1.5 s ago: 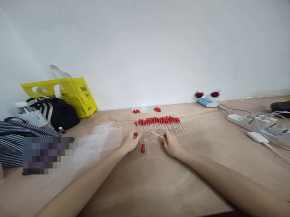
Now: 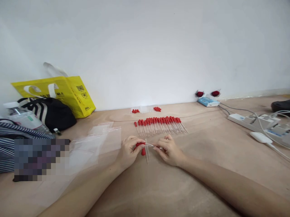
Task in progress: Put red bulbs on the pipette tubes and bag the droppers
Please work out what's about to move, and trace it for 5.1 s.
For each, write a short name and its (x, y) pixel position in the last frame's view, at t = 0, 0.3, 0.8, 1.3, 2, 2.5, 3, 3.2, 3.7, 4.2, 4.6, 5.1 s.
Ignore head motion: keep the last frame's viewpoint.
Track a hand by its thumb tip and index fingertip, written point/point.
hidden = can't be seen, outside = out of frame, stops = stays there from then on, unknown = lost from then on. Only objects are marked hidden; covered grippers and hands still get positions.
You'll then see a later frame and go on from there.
red rubber bulb: (140, 145) (141, 148) (143, 148) (141, 148) (128, 125) (133, 122) (134, 124) stops
red rubber bulb: (136, 147) (136, 147) (136, 147) (136, 147) (136, 147) (136, 147) (136, 147) (136, 147) (137, 146) (134, 144) (134, 143) (142, 139)
clear pipette tube: (151, 145) (151, 147) (151, 148) (150, 147) (133, 138) (133, 131) stops
clear pipette tube: (148, 151) (148, 151) (148, 151) (148, 151) (148, 151) (148, 151) (148, 151) (148, 151) (148, 151) (152, 147) (156, 143) (158, 134)
left hand: (144, 145)/(146, 144) (145, 147)/(146, 147) (146, 149)/(148, 150) (145, 148)/(146, 147) (134, 127)/(130, 126) (135, 121)/(134, 122) (135, 121)/(134, 121) (132, 125)/(131, 124) (139, 149)/(139, 148) (137, 146)/(138, 145) (135, 143)/(137, 144) (143, 141)/(146, 139)
right hand: (155, 148)/(152, 149) (156, 150)/(151, 150) (155, 149)/(151, 150) (153, 146)/(153, 147) (152, 148)/(150, 145) (155, 145)/(153, 146) (155, 145)/(154, 147) (151, 146)/(156, 149) (149, 148)/(152, 147) (152, 146)/(153, 143) (155, 143)/(159, 144) (161, 135)/(158, 133)

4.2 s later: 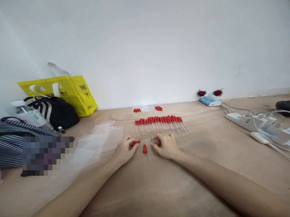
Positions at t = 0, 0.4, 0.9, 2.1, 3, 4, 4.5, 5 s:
red rubber bulb: (135, 142) (135, 141) (143, 137) (143, 142) (145, 146) (135, 126) (134, 121) (133, 122)
clear pipette tube: (153, 145) (157, 141) (159, 132) (153, 143) (153, 145) (141, 139) (134, 131) (133, 131)
left hand: (138, 144)/(139, 143) (137, 142)/(138, 142) (144, 139)/(147, 138) (147, 143)/(148, 144) (148, 146)/(148, 148) (139, 129)/(139, 131) (136, 121)/(136, 122) unknown
right hand: (154, 144)/(154, 142) (156, 142)/(160, 143) (162, 133)/(159, 132) (157, 146)/(153, 146) (156, 145)/(152, 146) (150, 152)/(149, 147) (155, 146)/(153, 146) (155, 145)/(154, 147)

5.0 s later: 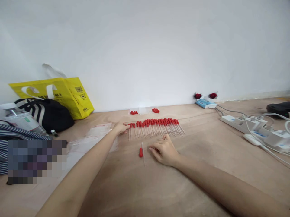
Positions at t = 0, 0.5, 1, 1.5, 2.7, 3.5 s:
red rubber bulb: (141, 153) (141, 153) (139, 152) (139, 147) (141, 145) (144, 154)
clear pipette tube: (144, 154) (144, 154) (146, 150) (151, 146) (149, 146) (151, 152)
right hand: (152, 149)/(151, 150) (142, 161)/(148, 150) (147, 156)/(150, 147) (156, 145)/(157, 147) (152, 149)/(150, 150) (155, 152)/(152, 154)

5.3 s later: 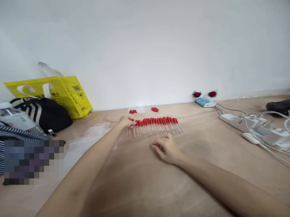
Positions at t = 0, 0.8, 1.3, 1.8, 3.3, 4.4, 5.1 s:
clear zip bag: (60, 172) (60, 172) (60, 172) hidden (146, 154) (149, 153) (149, 153)
left hand: (136, 116)/(135, 116) (137, 168)/(144, 152) (127, 155)/(131, 146) unknown
right hand: (155, 146)/(154, 148) (156, 160)/(149, 147) (157, 162)/(149, 147) (157, 161)/(150, 148) (158, 157)/(151, 158) (167, 122)/(170, 119) (166, 120)/(169, 114)

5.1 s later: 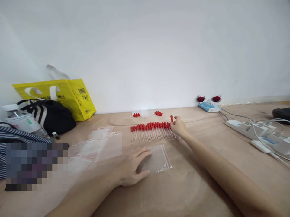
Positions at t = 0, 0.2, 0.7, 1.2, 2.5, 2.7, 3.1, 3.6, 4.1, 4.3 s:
dropper with red bulb: (173, 123) (177, 136) (173, 144) (159, 159) (162, 162) stops
dropper with red bulb: hidden hidden hidden hidden (184, 127) (184, 137) (180, 140) (179, 140) (163, 157) (161, 160)
left hand: (149, 172)/(153, 154) (149, 173)/(153, 153) (148, 171)/(152, 153) (151, 172)/(155, 152) (143, 167)/(149, 158) stops
right hand: (172, 124)/(174, 119) (175, 129)/(179, 120) (175, 138)/(174, 137) (165, 155)/(162, 152) (184, 118)/(184, 122) (188, 127)/(188, 131) (183, 132)/(183, 136) (182, 134)/(182, 138) (167, 153)/(167, 154) (167, 154)/(168, 160)

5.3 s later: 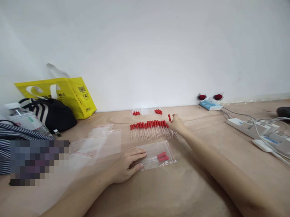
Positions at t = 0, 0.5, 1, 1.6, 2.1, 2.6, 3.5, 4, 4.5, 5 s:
dropper with red bulb: (170, 122) (181, 135) (168, 144) (159, 151) (158, 153) stops
dropper with red bulb: hidden hidden hidden hidden (174, 126) (171, 125) (175, 138) (161, 148) (157, 150) (157, 150)
left hand: (142, 166)/(149, 155) (141, 165)/(149, 154) (141, 166)/(147, 155) (141, 166)/(146, 150) (141, 167)/(147, 154) (142, 168)/(147, 154) (142, 168)/(147, 154) (141, 167)/(145, 147) (142, 168)/(145, 151) (142, 168)/(145, 152)
right hand: (169, 124)/(172, 117) (179, 135)/(184, 129) (170, 144)/(172, 141) (164, 149)/(165, 150) (174, 127)/(174, 125) (171, 125)/(172, 121) (175, 135)/(178, 136) (165, 146)/(169, 145) (175, 136)/(173, 136) (184, 129)/(183, 128)

